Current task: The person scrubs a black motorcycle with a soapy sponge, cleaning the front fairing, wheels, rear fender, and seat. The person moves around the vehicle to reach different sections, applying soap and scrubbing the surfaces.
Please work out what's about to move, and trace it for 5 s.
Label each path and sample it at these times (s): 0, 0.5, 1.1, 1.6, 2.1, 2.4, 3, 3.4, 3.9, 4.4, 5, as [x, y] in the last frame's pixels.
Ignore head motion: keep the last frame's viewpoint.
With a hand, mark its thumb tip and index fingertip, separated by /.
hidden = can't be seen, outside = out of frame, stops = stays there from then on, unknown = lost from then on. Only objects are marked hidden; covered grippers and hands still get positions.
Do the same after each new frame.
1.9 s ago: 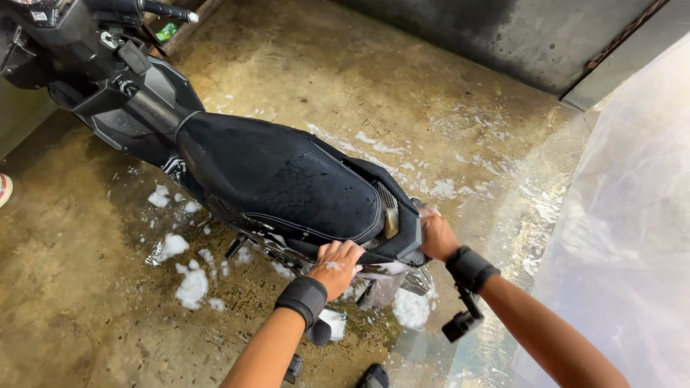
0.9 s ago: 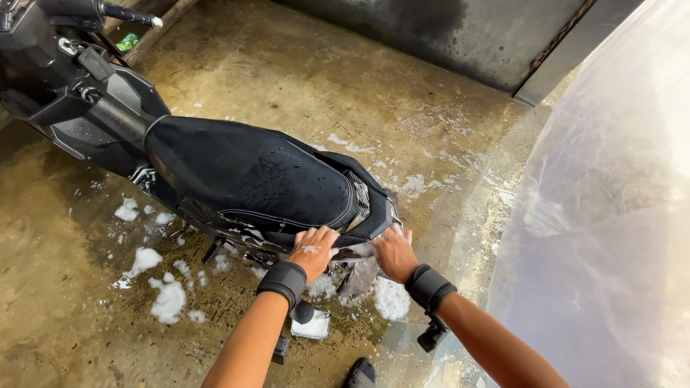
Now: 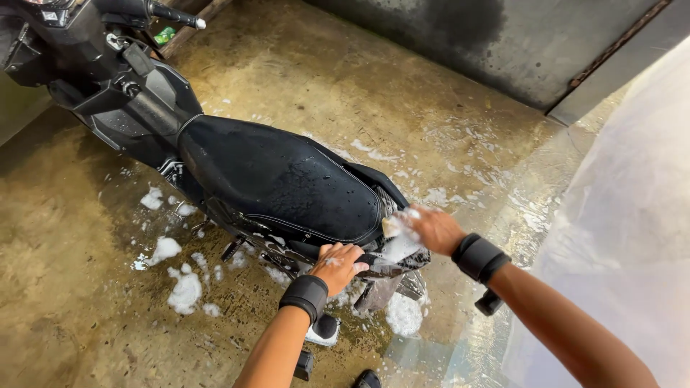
soapy yellow sponge: [397, 226] [414, 239] [387, 197] [344, 162] [387, 178] [426, 210] [401, 197] [429, 237] [411, 226] [333, 244] [268, 233]
left hand: [365, 265]/[359, 257] [364, 267]/[360, 256] [376, 262]/[357, 262] [384, 253]/[364, 258] [371, 248]/[361, 257] [370, 247]/[359, 254] [367, 247]/[355, 254] [365, 248]/[358, 256] [343, 264]/[352, 250] [294, 257]/[293, 238] [258, 250]/[262, 237]
right hand: [408, 232]/[392, 209] [429, 247]/[411, 227] [400, 192]/[380, 186] [351, 154]/[340, 155] [406, 176]/[382, 178] [438, 215]/[423, 204] [408, 198]/[400, 195] [441, 235]/[422, 230] [412, 240]/[413, 213] [337, 255]/[335, 238] [267, 254]/[260, 237]

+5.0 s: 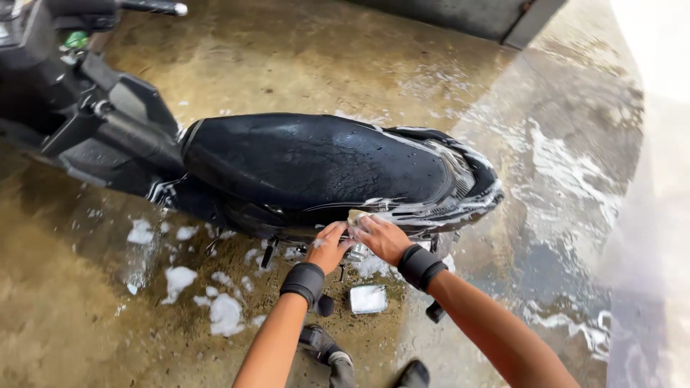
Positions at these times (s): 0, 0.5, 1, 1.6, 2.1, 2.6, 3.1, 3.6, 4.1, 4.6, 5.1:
soapy yellow sponge: [358, 219] [460, 223] [445, 228] [430, 233] [357, 233] [405, 268] [368, 309] [362, 308] [350, 306] [352, 271] [346, 220]
left hand: [351, 238]/[347, 226] [351, 237]/[351, 219] [343, 227]/[349, 219] [342, 225]/[348, 217] [327, 233]/[339, 228] [336, 280]/[344, 274] [350, 315]/[352, 312] [344, 311]/[347, 308] [330, 308]/[333, 303] [324, 295]/[335, 285] [243, 235]/[249, 218]
right hand: [365, 239]/[352, 225] [457, 230]/[460, 220] [435, 227]/[450, 223] [429, 230]/[432, 230] [351, 238]/[354, 236] [399, 276]/[411, 271] [373, 316]/[372, 304] [357, 312]/[361, 306] [351, 311]/[348, 306] [355, 282]/[351, 265] [340, 229]/[343, 214]

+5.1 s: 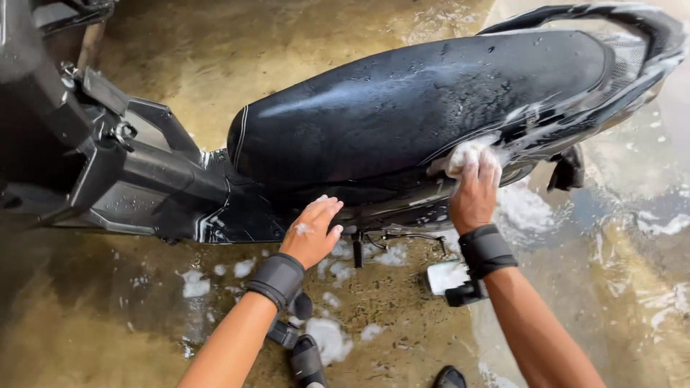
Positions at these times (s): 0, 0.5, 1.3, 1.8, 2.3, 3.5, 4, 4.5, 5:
soapy yellow sponge: [470, 158] [308, 189] [431, 179] [507, 178] [479, 192] [352, 182] [272, 185] [321, 181] [286, 197]
left hand: [338, 227]/[339, 203] [282, 185]/[289, 163] [379, 160]/[381, 102] [383, 146]/[387, 101] [385, 148]/[387, 101] [280, 154]/[278, 112] [278, 154]/[274, 112] [278, 154]/[274, 111] [256, 182]/[248, 159]
right hand: [464, 175]/[466, 151] [313, 202]/[311, 188] [429, 185]/[441, 175] [508, 179]/[517, 176] [472, 202]/[490, 187] [342, 185]/[350, 182] [266, 193]/[271, 180] [323, 185]/[322, 172] [290, 205]/[283, 196]

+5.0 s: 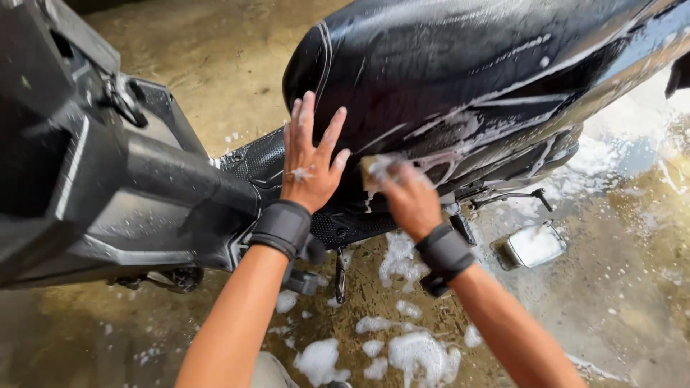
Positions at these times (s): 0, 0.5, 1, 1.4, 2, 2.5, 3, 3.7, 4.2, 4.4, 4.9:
soapy yellow sponge: [377, 171] [330, 200] [403, 157] [317, 170] [334, 222] [370, 222] [435, 207] [399, 227] [432, 219] [382, 223] [526, 167]
left hand: [345, 152]/[342, 108] [329, 231]/[308, 205] [334, 242]/[317, 218] [332, 246]/[314, 211] [328, 246]/[310, 211] [327, 245]/[309, 211] [329, 244]/[313, 205] [354, 250]/[336, 209] stops
right hand: [387, 181]/[374, 171] [337, 209]/[335, 202] [406, 159]/[407, 147] [325, 184]/[319, 176] [343, 235]/[336, 221] [379, 229]/[373, 222] [446, 207]/[442, 199] [397, 238]/[390, 229] [429, 227]/[431, 218] [384, 232]/[380, 224] [524, 171]/[527, 162]

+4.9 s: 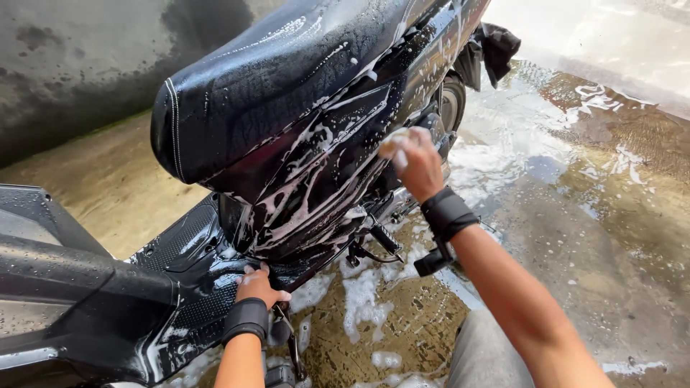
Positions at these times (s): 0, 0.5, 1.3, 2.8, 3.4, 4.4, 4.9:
soapy yellow sponge: [395, 145] [400, 55] [194, 207] [390, 210] [487, 252] [443, 298] [411, 331]
small rectangular soap container: [473, 245] [473, 245] [473, 245] [473, 245] [473, 245] [441, 296] [407, 331]
left hand: [289, 298]/[261, 261] [289, 297]/[261, 263] [281, 297]/[256, 262] [361, 290]/[354, 289] [467, 291]/[471, 273] [419, 317]/[417, 314] [384, 363]/[383, 355]
right hand: [395, 150]/[393, 141] [401, 64]/[398, 49] [209, 218]/[200, 210] [399, 213]/[389, 212] [487, 261]/[489, 247] [454, 300]/[437, 296] [415, 341]/[415, 331]

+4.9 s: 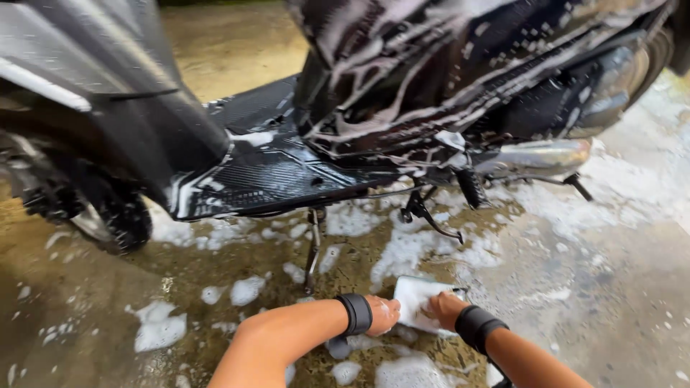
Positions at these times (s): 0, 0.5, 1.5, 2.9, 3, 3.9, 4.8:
soapy yellow sponge: [430, 309] [398, 307] [389, 256] [271, 128] [284, 139] [353, 141] [451, 130]
small rectangular soap container: [427, 304] [395, 306] [387, 304] stops
left hand: [386, 321]/[389, 313] [351, 323]/[353, 315] [339, 210]/[346, 200] [305, 191]/[283, 160] [305, 191]/[283, 161] [307, 191]/[285, 164] [344, 186]/[329, 163]
right hand: [429, 321]/[434, 311] [406, 319]/[405, 308] [389, 259]/[383, 246] [276, 133]/[281, 134] [294, 147]/[299, 145] [362, 145]/[350, 137] [464, 136]/[459, 115]

